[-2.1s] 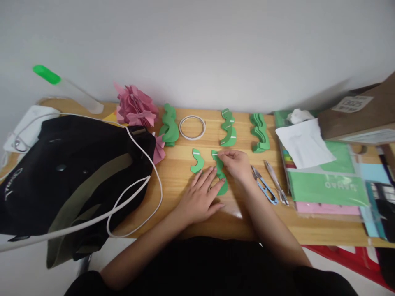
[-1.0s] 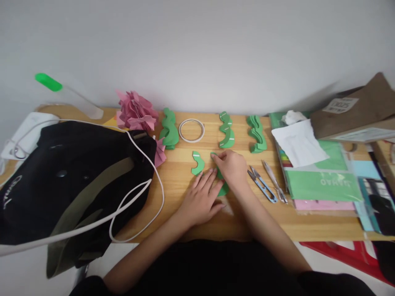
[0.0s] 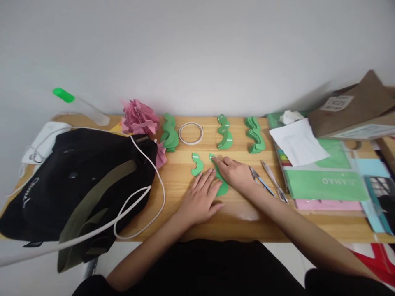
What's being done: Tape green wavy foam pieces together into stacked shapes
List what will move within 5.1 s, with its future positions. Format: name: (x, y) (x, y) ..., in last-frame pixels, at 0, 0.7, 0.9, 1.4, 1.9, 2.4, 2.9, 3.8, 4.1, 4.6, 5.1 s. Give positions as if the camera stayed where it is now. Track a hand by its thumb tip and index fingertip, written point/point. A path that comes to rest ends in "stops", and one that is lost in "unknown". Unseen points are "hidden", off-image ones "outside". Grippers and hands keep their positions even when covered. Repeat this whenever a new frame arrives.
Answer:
thin white tape strip: hidden (218, 173) (219, 175) (231, 173) (230, 172) (229, 171) (229, 170) (218, 177) stops
left hand: (223, 204)/(220, 183) (216, 192)/(219, 175) (218, 193)/(221, 176) (214, 223)/(217, 199) (218, 224)/(216, 194) stops
right hand: (221, 168)/(213, 159) (223, 173)/(219, 176) (222, 175)/(222, 178) (233, 178)/(233, 176) (224, 183)/(226, 169) (224, 183)/(227, 167) (229, 173)/(231, 174) (222, 177)/(222, 181) (221, 177)/(222, 182) (219, 176)/(222, 182) (218, 176)/(224, 183)

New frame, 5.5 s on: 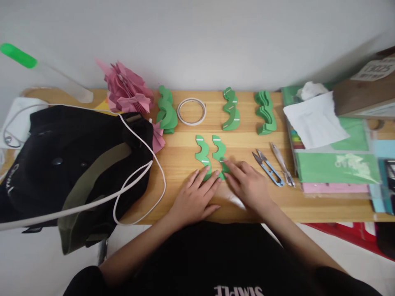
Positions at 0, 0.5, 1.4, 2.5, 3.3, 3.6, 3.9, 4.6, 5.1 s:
white tape roll: (191, 112) (191, 112) (190, 110) (264, 182) (269, 191) (264, 195) (271, 202) (268, 205) (273, 208)
blue-handled thread snips: (268, 169) (268, 169) (263, 166) (371, 135) (335, 145) (338, 164) (316, 171) (322, 171) (319, 172)
left hand: (220, 206)/(220, 179) (219, 207)/(221, 179) (209, 117)/(204, 108) (271, 178)/(270, 147) (280, 176)/(264, 159) (274, 175)/(263, 159) (281, 180)/(270, 162) (270, 185)/(271, 166) (273, 186)/(272, 168)
right hand: (226, 172)/(223, 161) (225, 175)/(225, 163) (276, 176)/(265, 166) (299, 139)/(275, 137) (293, 136)/(275, 133) (345, 147)/(282, 162) (320, 168)/(278, 182) (322, 172)/(281, 183) (320, 173)/(285, 191)

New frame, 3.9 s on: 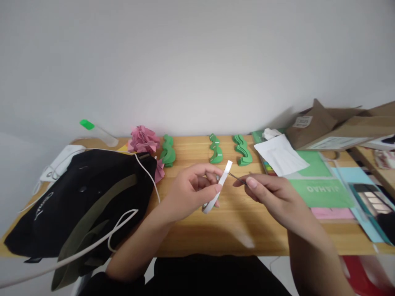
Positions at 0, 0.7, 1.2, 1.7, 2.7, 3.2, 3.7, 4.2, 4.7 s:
white tape roll: (212, 195) (212, 197) (212, 197) (212, 197) (213, 198) (213, 197) (195, 159) (185, 148) (186, 149)
blue-handled thread snips: (242, 180) (241, 179) (240, 180) (239, 181) (238, 181) (239, 181) (253, 179) (251, 186) (247, 201)
small white tape piece: hidden hidden hidden hidden hidden hidden (238, 166) (237, 172) (232, 185)
left hand: (226, 187)/(224, 179) (223, 192)/(225, 181) (224, 192)/(225, 182) (222, 191)/(224, 182) (222, 190)/(223, 183) (224, 191)/(226, 183) (198, 159)/(202, 153) (194, 152)/(199, 143) (235, 182)/(232, 187)
right hand: (245, 179)/(238, 196) (243, 180)/(238, 194) (241, 181)/(241, 200) (240, 180)/(245, 204) (238, 180)/(237, 199) (240, 179)/(238, 197) (251, 179)/(239, 178) (250, 185)/(239, 185) (247, 203)/(242, 195)

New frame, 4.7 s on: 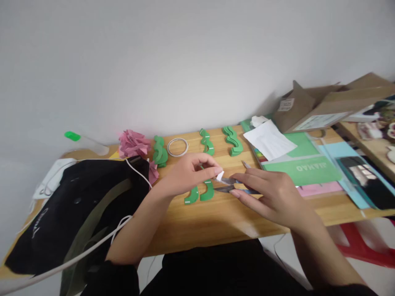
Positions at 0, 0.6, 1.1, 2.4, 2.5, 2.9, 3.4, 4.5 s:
blue-handled thread snips: (235, 187) (236, 203) (238, 169) (232, 168) (231, 168) (230, 171) (227, 174) (218, 180)
small white tape piece: (220, 175) (222, 181) (219, 171) (217, 168) (217, 168) (214, 168) (207, 159) (208, 162)
left hand: (221, 171)/(219, 177) (221, 180)/(220, 184) (217, 176)/(218, 173) (211, 174)/(216, 176) (212, 174)/(216, 176) (212, 171)/(214, 176) (205, 164)/(206, 169) (208, 167)/(208, 170)
right hand: (234, 190)/(231, 183) (231, 204)/(235, 209) (226, 173)/(221, 176) (220, 171)/(217, 175) (220, 172)/(215, 174) (220, 173)/(212, 171) (230, 166)/(213, 175) (219, 174)/(214, 188)

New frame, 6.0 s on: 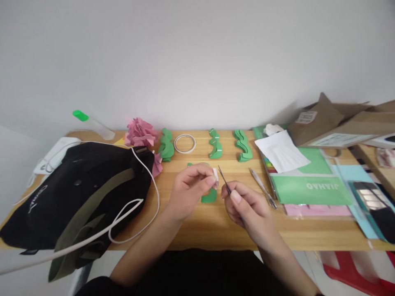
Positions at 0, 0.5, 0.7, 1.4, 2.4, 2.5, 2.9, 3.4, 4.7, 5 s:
blue-handled thread snips: (229, 190) (228, 208) (226, 209) (251, 196) stops
small white tape piece: (215, 173) (210, 167) (212, 173) (195, 195) hidden hidden hidden hidden hidden hidden
thin white tape strip: hidden (216, 196) (215, 199) (205, 204) (211, 204) (210, 203) (205, 201) (205, 199) stops
left hand: (218, 178)/(213, 183) (213, 189)/(210, 173) (214, 193)/(213, 179) (197, 211)/(197, 201) (202, 229)/(206, 221) (203, 229)/(206, 221) (206, 229)/(206, 219) (206, 228)/(205, 219) (210, 232)/(207, 219) (207, 231)/(206, 216)
right hand: (231, 191)/(225, 202) (221, 212)/(222, 210) (221, 215)/(227, 217) (225, 201)/(223, 196) (213, 204)/(218, 210) (212, 203)/(217, 208) (207, 199)/(212, 205) (207, 199)/(210, 206) (209, 199)/(217, 204) (212, 198)/(220, 205)

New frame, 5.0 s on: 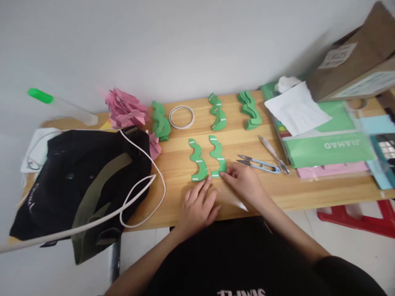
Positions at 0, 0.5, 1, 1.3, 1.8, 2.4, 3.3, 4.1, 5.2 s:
green wavy foam piece: (217, 155) (217, 156) (215, 149) (214, 149) (211, 139) (210, 136) (212, 136) (205, 132) (217, 112)
left hand: (218, 204)/(215, 190) (199, 177)/(196, 165) (213, 164)/(192, 142) (219, 159)/(192, 139) (208, 142)/(193, 128) (203, 134)/(191, 122) (204, 133)/(194, 122) (206, 132)/(188, 122) (202, 141)/(189, 117)
right hand: (220, 172)/(230, 178) (225, 167)/(229, 175) (223, 172)/(223, 180) (222, 174)/(219, 177) (217, 159)/(222, 146) (219, 145)/(217, 140) (225, 144)/(221, 143) (221, 144)/(214, 143) (218, 115)/(224, 121)

